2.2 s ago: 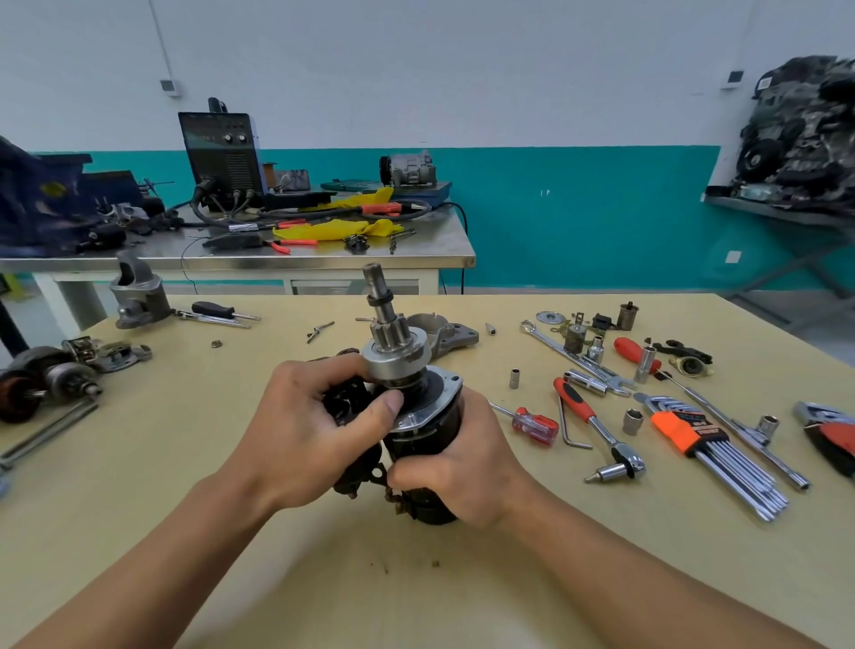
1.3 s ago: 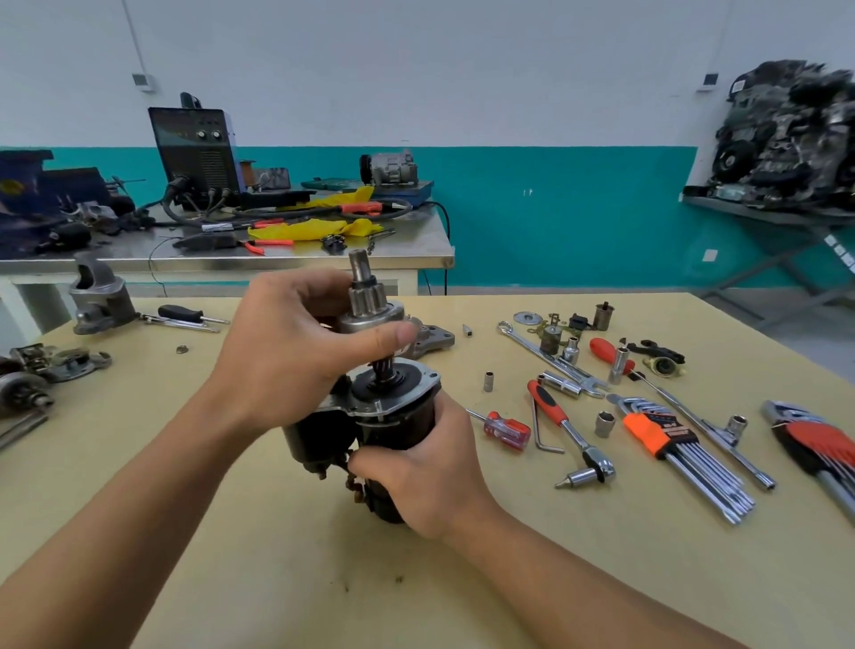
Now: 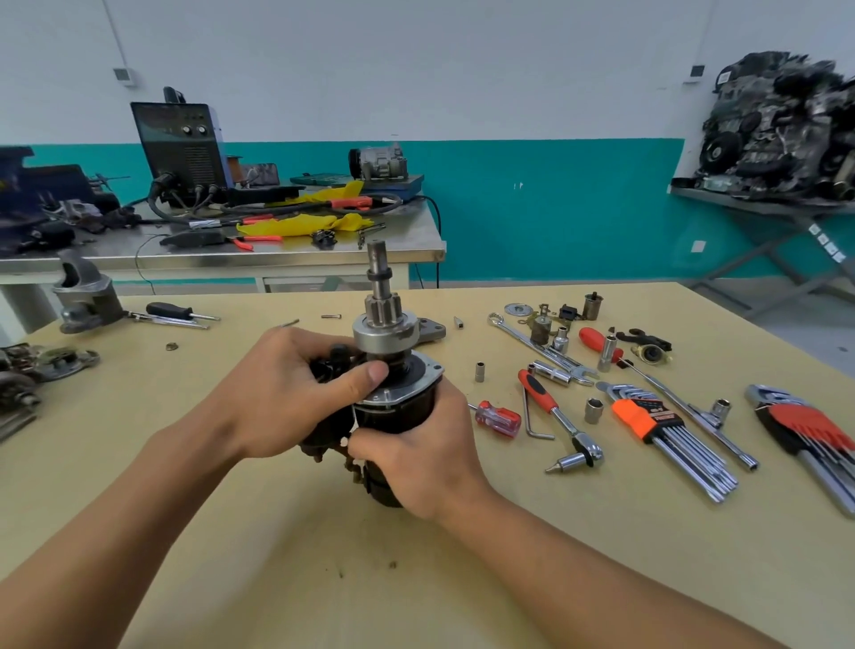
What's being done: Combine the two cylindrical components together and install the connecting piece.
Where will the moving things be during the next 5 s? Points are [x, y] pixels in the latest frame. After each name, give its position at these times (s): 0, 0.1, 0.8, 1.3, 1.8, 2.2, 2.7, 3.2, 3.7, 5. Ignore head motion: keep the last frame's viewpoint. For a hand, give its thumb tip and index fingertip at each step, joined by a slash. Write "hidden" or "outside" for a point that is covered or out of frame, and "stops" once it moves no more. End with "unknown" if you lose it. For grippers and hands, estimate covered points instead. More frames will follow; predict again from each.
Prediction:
black starter motor assembly with pinion shaft: [387, 408] [386, 408] [383, 418] [386, 419] [413, 411] [431, 404] [432, 405] [435, 405] [470, 398] [617, 356]
black fork lever with copper plunger: hidden hidden hidden hidden [296, 359] [280, 364] [358, 340] [213, 351] [272, 393] [395, 350]
grey cast metal drive housing: [427, 329] [427, 329] [427, 329] [427, 329] [427, 329] [427, 329] [427, 329] [427, 329] [427, 329] [403, 325]
left hand: [384, 363]/[396, 354] [381, 363]/[393, 356] [370, 374]/[391, 352] [333, 353]/[358, 348] [286, 301]/[285, 291] [291, 375]/[294, 344] [365, 353]/[393, 317] [230, 361]/[226, 356] [270, 402]/[264, 394] [383, 353]/[383, 348]
right hand: [352, 441]/[367, 380] [353, 441]/[368, 380] [384, 398]/[365, 350] [405, 371]/[361, 375] [443, 372]/[396, 387] [464, 364]/[419, 360] [464, 357]/[422, 362] [475, 359]/[421, 359] [513, 351]/[451, 356] [667, 318]/[602, 299]

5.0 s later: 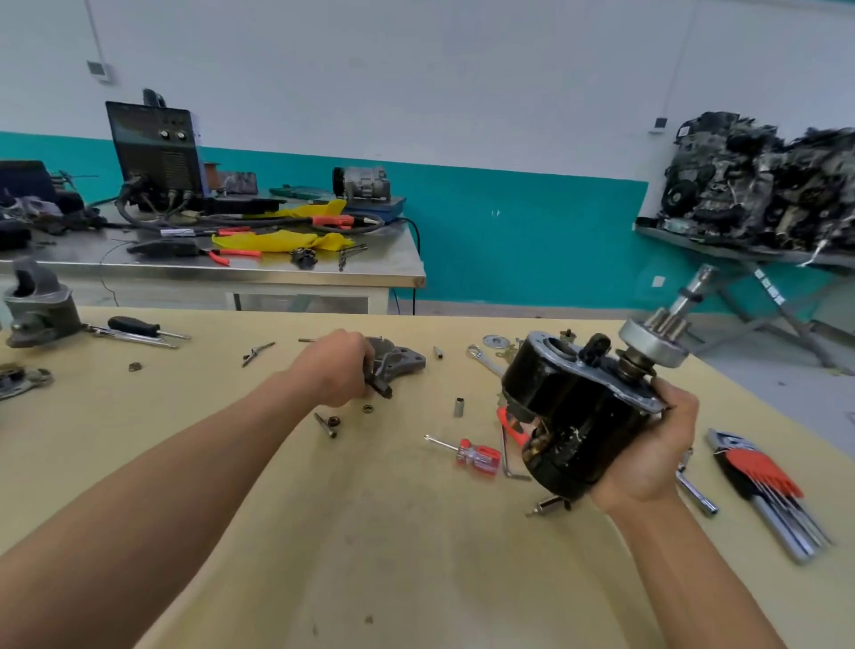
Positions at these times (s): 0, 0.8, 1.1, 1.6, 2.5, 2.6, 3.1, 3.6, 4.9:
black starter motor assembly with pinion shaft: [594, 405] [575, 405] [576, 403] [676, 386] [545, 419] [532, 426] [510, 432] [488, 448] [461, 468]
black fork lever with copper plunger: [375, 381] [201, 351] [190, 408] [214, 433] [305, 365] [317, 362] [337, 363] [379, 427] [412, 391]
grey cast metal drive housing: [387, 360] [245, 339] [226, 381] [258, 392] [244, 394] stops
left hand: [363, 384]/[364, 380] [192, 356]/[197, 362] [173, 414]/[182, 416] [208, 455]/[218, 429] [286, 366]/[301, 357] [305, 368]/[310, 366] [318, 383]/[320, 376] [362, 443]/[359, 442] [443, 377]/[452, 371]
right hand: [642, 372]/[583, 350] [628, 374]/[575, 358] [631, 372]/[573, 360] [741, 358]/[665, 350] [600, 376]/[536, 363] [582, 378]/[519, 370] [561, 391]/[489, 392] [532, 405]/[463, 402] [497, 411]/[434, 410]

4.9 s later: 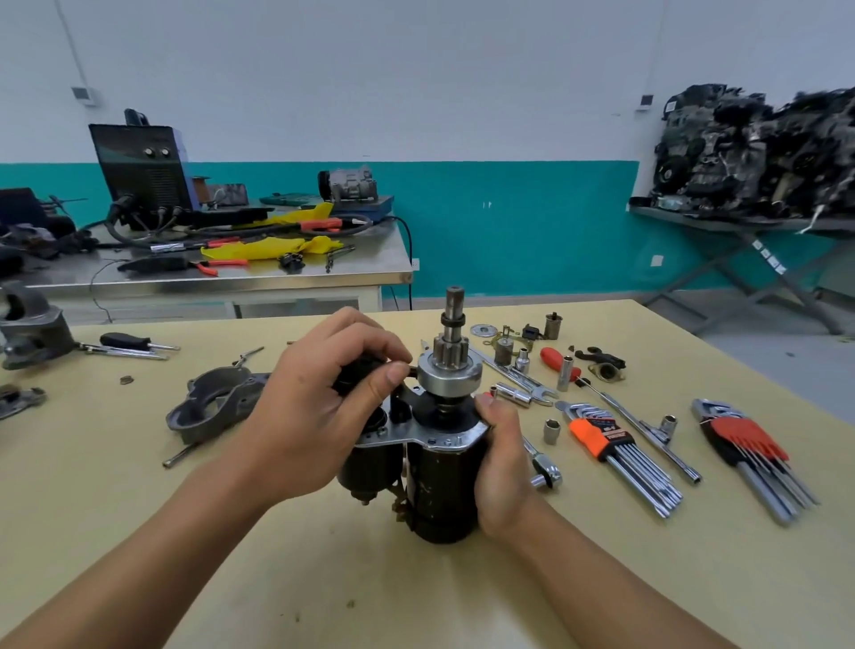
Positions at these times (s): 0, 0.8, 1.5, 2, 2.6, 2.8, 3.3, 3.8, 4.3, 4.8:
black starter motor assembly with pinion shaft: [437, 452] [431, 450] [423, 455] [415, 454] [412, 460] [412, 460] [406, 460] [434, 462] [401, 491] [384, 516]
black fork lever with copper plunger: [374, 379] [384, 366] [369, 373] [378, 356] [349, 375] [351, 369] [357, 362] [385, 383] [349, 392] [326, 422]
left hand: [402, 362]/[410, 355] [376, 318]/[419, 290] [346, 410]/[365, 363] [357, 374]/[364, 340] [349, 413]/[365, 395] [341, 399]/[363, 380] [350, 384]/[371, 378] [355, 396]/[392, 389] [340, 438]/[382, 365] [356, 462]/[407, 383]
right hand: [466, 393]/[410, 398] [467, 398]/[415, 401] [455, 404]/[402, 407] [447, 409]/[404, 428] [441, 403]/[416, 438] [438, 401]/[423, 439] [440, 407]/[431, 456] [454, 401]/[392, 407] [410, 413]/[351, 425] [397, 428]/[339, 438]

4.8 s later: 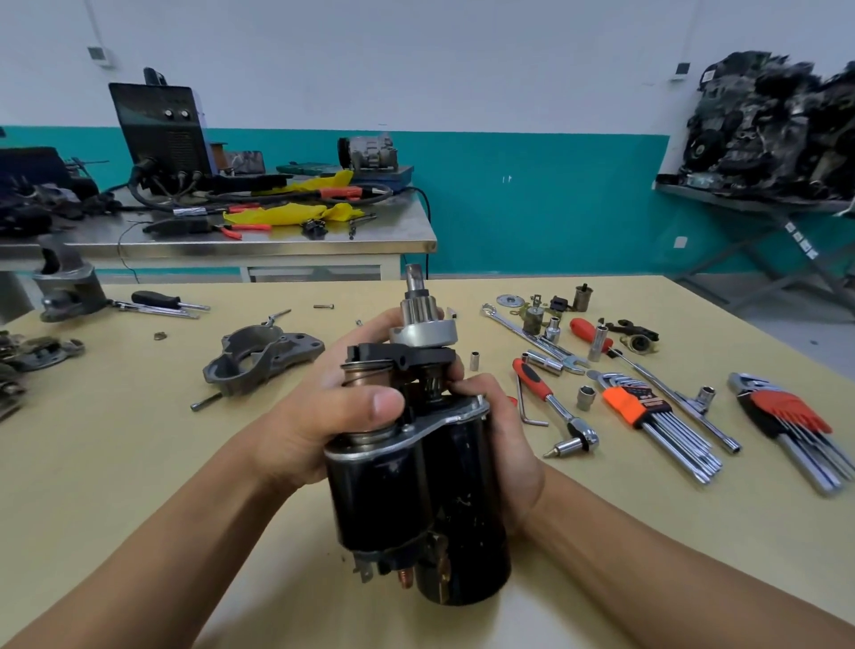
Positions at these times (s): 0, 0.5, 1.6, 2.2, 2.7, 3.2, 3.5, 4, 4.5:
black starter motor assembly with pinion shaft: [434, 462] [438, 465] [456, 405] [443, 412] [379, 446] [374, 434] stops
black fork lever with copper plunger: [385, 364] [384, 368] [432, 309] [440, 311] [450, 394] [449, 395] [448, 392] [448, 392] [447, 402]
left hand: [429, 396]/[457, 335] [437, 393]/[454, 331] [456, 386]/[404, 332] [437, 392]/[399, 326] [400, 439]/[418, 363] [402, 441]/[410, 353] [400, 431]/[406, 350] [403, 434]/[407, 353] [408, 444]/[423, 356]
right hand: [442, 381]/[382, 391] [442, 381]/[376, 379] [503, 360]/[431, 362] [593, 276]/[578, 249] [427, 405]/[412, 379] [410, 400]/[391, 366] [409, 398]/[395, 377] [412, 403]/[430, 415] [454, 262]/[390, 301]

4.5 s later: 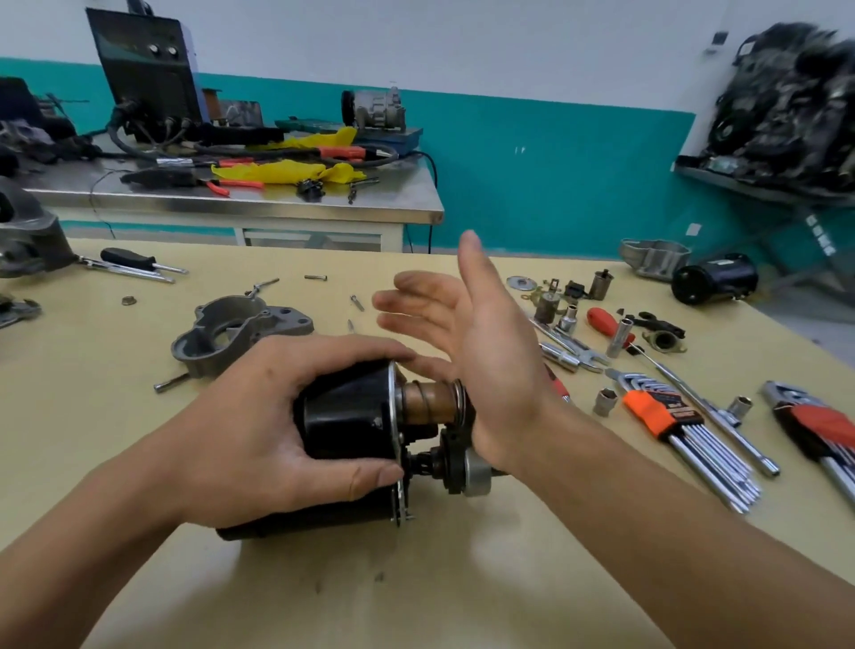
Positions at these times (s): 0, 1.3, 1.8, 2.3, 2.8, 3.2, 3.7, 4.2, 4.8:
black starter motor assembly with pinion shaft: [367, 452] [381, 480] [378, 462] [372, 461] [200, 370] [181, 395] [225, 362] [239, 369] [236, 380]
black fork lever with copper plunger: [453, 408] [451, 424] [434, 422] [428, 408] [129, 287] [103, 317] [161, 278] [183, 274] [185, 278]
small metal pivot pin: hidden hidden hidden hidden hidden [369, 393] [321, 350] [239, 276] [231, 286]
left hand: [403, 468]/[428, 354] [425, 506]/[504, 390] [418, 484]/[489, 386] [419, 472]/[470, 355] [206, 367]/[130, 263] [188, 400]/[92, 304] [229, 337]/[167, 254] [246, 333]/[191, 255] [248, 335]/[200, 256]
right hand: [474, 235]/[390, 279] [397, 303]/[396, 308] [367, 283]/[365, 296] [402, 622]/[415, 544] [207, 389]/[258, 299] [384, 373]/[375, 367] [372, 388]/[371, 392] [243, 267]/[226, 261] [226, 275]/[214, 273]

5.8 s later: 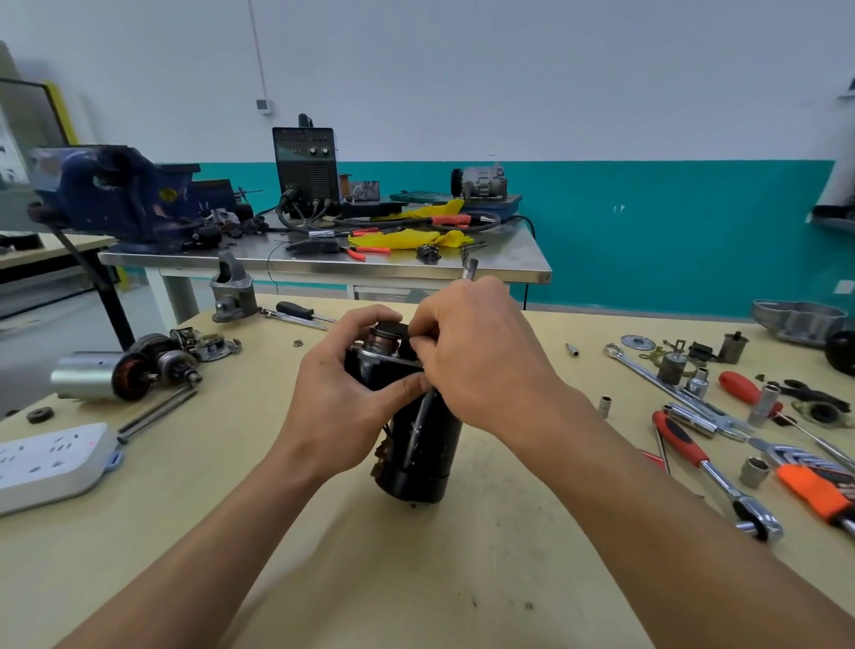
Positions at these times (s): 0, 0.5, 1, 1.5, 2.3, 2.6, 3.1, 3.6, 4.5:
black fork lever with copper plunger: [389, 333] [399, 333] [394, 334] [392, 339] [392, 344] [390, 346] stops
left hand: [431, 378]/[403, 319] [442, 383]/[414, 319] [431, 387]/[406, 313] [423, 389]/[404, 321] [416, 391]/[400, 334] [414, 394]/[398, 336] [411, 398]/[395, 340] [411, 395]/[398, 339] [406, 406]/[395, 318]
right hand: [415, 335]/[401, 333] [423, 342]/[409, 335] [401, 335]/[451, 343] [414, 342]/[484, 362] [413, 357]/[440, 313] [416, 358]/[443, 322] [409, 367]/[439, 329] [405, 363]/[408, 311] [475, 289]/[428, 300]

